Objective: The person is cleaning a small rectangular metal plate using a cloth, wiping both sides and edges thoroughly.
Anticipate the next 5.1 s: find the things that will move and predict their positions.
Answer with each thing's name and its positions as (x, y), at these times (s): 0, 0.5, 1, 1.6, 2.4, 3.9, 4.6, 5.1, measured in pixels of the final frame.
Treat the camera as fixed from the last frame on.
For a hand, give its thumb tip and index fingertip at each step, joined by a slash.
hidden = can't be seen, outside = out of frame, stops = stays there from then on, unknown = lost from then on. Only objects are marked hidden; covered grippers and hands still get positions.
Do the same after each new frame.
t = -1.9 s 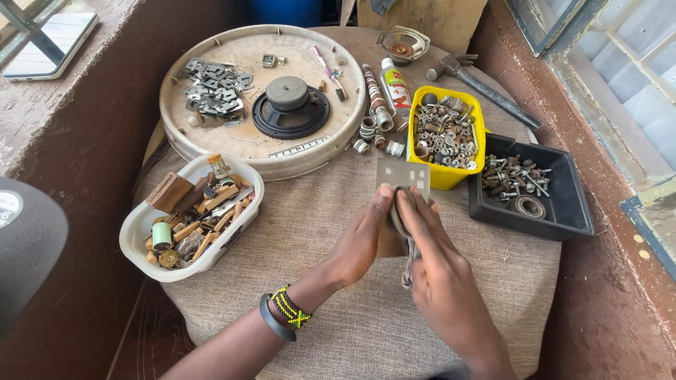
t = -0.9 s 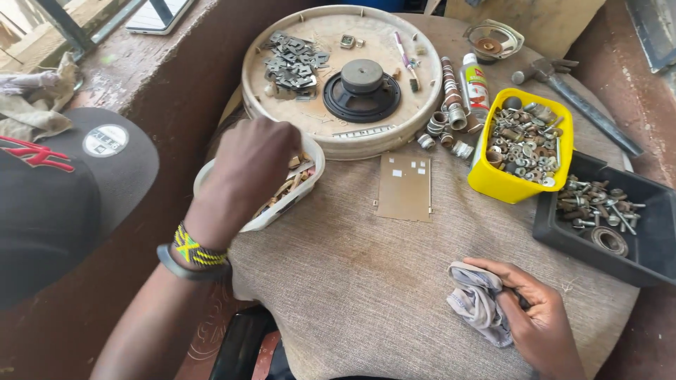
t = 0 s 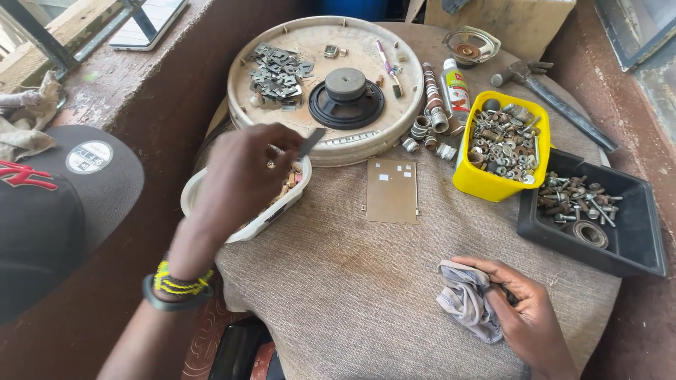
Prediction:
grey cloth: (470, 300) (497, 276) (474, 258) (474, 256) (472, 262) (468, 263) (462, 259) (474, 265)
small flat metal strip: (309, 144) (465, 221) (454, 231) (455, 229) hidden (452, 222) (447, 214) (449, 201)
left hand: (296, 156)/(304, 148) (459, 232)/(462, 225) (455, 237)/(468, 229) (455, 236)/(471, 224) (450, 240)/(468, 233) (452, 217)/(463, 226) (446, 212)/(453, 221) (444, 192)/(454, 198)
right hand: (485, 288)/(454, 264) (514, 252)/(502, 235) (465, 233)/(466, 222) (466, 230)/(468, 225) (467, 235)/(462, 231) (453, 252)/(456, 235) (448, 249)/(447, 235) (463, 250)/(467, 235)

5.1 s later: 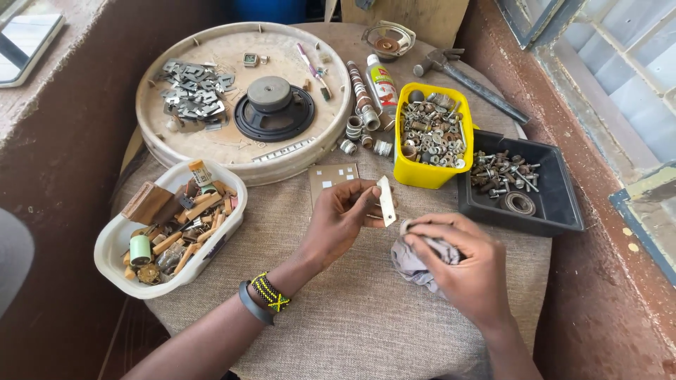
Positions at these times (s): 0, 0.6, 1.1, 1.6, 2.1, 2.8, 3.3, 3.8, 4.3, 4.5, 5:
grey cloth: (421, 259) (417, 249) (422, 241) (420, 248) (421, 252) (404, 255) (411, 270) (418, 268) stops
small flat metal strip: (387, 201) (407, 203) (403, 220) (403, 222) (406, 207) (394, 195) (366, 189) (341, 183) stops
left hand: (381, 193)/(392, 196) (401, 215)/(418, 197) (401, 223)/(416, 201) (402, 229)/(420, 213) (401, 224)/(417, 203) (382, 198)/(386, 193) (335, 169)/(340, 162) (194, 195)/(230, 180) (182, 229)/(166, 230) (182, 226)/(171, 214) (314, 196)/(313, 192)
right hand: (409, 246)/(410, 230) (406, 224)/(409, 209) (412, 216)/(408, 208) (415, 215)/(410, 208) (411, 228)/(409, 222) (382, 228)/(380, 216) (390, 267)/(386, 254) (397, 271)/(392, 256) (393, 268)/(389, 257) (394, 269)/(389, 255) (408, 259)/(406, 250)

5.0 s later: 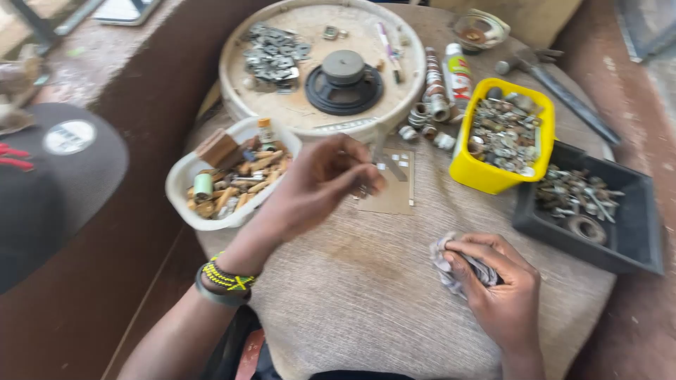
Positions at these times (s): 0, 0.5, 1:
grey cloth: (459, 265) (481, 265) (458, 258)
narrow flat metal strip: (362, 188) (445, 226) (445, 216)
left hand: (371, 170)/(370, 167) (443, 233)/(455, 211) (436, 232)/(454, 204)
right hand: (449, 255)/(450, 246) (475, 248)/(478, 233) (449, 221)/(446, 215)

